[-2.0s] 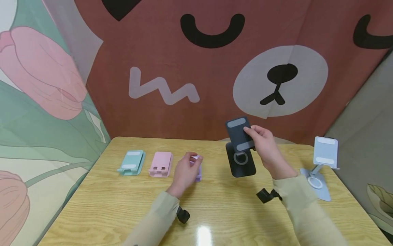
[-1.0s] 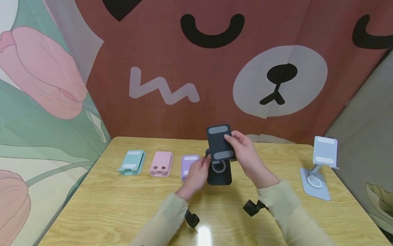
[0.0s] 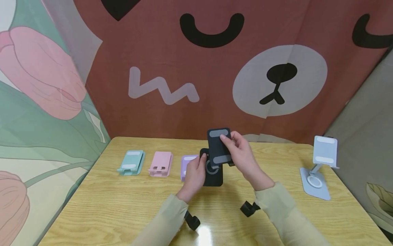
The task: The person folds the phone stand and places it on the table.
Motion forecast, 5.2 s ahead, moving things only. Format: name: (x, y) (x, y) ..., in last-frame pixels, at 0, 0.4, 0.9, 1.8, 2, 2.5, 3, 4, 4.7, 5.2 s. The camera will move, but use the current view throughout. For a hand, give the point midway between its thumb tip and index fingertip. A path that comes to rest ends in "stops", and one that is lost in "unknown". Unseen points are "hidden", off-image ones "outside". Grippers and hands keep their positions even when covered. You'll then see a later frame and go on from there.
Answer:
black phone stand: (217, 156) (218, 157) (216, 157) (210, 161) (209, 162) (209, 165) (208, 165) (212, 164) stops
right hand: (224, 139) (226, 137) (224, 138) (216, 147) (216, 148) (214, 153) (214, 153) (221, 152) stops

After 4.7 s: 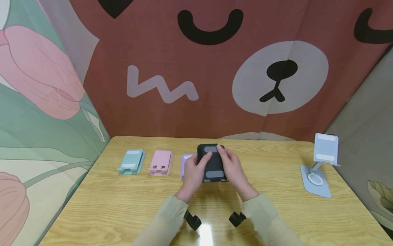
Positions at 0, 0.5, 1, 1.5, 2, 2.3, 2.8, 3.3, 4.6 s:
black phone stand: (212, 163) (212, 164) (213, 165) (213, 165) (214, 166) (214, 167) (215, 167) (220, 167) (220, 166)
right hand: (219, 151) (220, 152) (220, 154) (220, 155) (221, 156) (221, 156) (222, 156) (227, 156) (227, 157)

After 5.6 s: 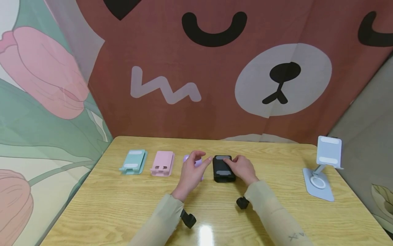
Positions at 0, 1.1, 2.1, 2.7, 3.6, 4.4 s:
light blue phone stand: (324, 166) (324, 166) (324, 166) (324, 166) (324, 165) (302, 155)
right hand: (230, 162) (238, 159) (295, 136) (340, 141) (339, 146) (312, 135)

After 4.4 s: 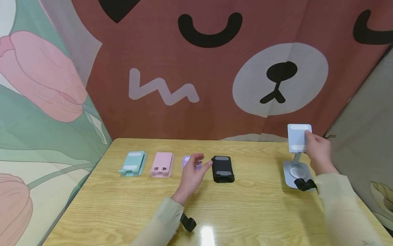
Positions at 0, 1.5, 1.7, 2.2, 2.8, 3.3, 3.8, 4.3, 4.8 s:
light blue phone stand: (298, 154) (239, 142) (234, 143) (220, 151) (217, 153) (214, 155) (210, 156) stops
left hand: (209, 158) (214, 158) (213, 157) (212, 161) (209, 160) (204, 160) stops
right hand: (310, 133) (248, 119) (242, 119) (230, 126) (224, 130) (222, 134) (217, 138) (217, 137) (213, 143)

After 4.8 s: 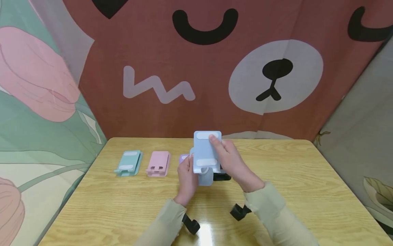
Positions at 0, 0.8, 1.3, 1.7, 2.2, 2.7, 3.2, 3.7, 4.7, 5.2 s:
light blue phone stand: (206, 156) (206, 163) (205, 166) (204, 164) (199, 155) (201, 156) (203, 157) (204, 157) stops
left hand: (198, 157) (198, 157) (198, 157) (197, 154) (193, 146) (194, 147) (201, 148) (202, 148) (205, 151) (205, 151)
right hand: (210, 142) (209, 153) (207, 157) (207, 155) (209, 148) (207, 149) (208, 151) (210, 151) (212, 153) (212, 154)

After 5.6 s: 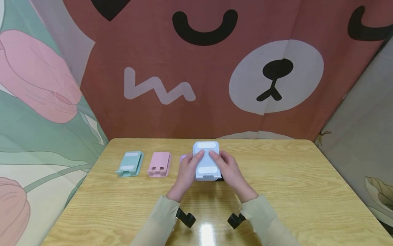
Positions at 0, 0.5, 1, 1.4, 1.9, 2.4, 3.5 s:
light blue phone stand: (207, 161) (207, 162) (208, 163) (208, 163) (209, 163) (235, 158) hidden
right hand: (212, 154) (212, 155) (212, 155) (213, 156) (214, 156) (242, 152) unknown

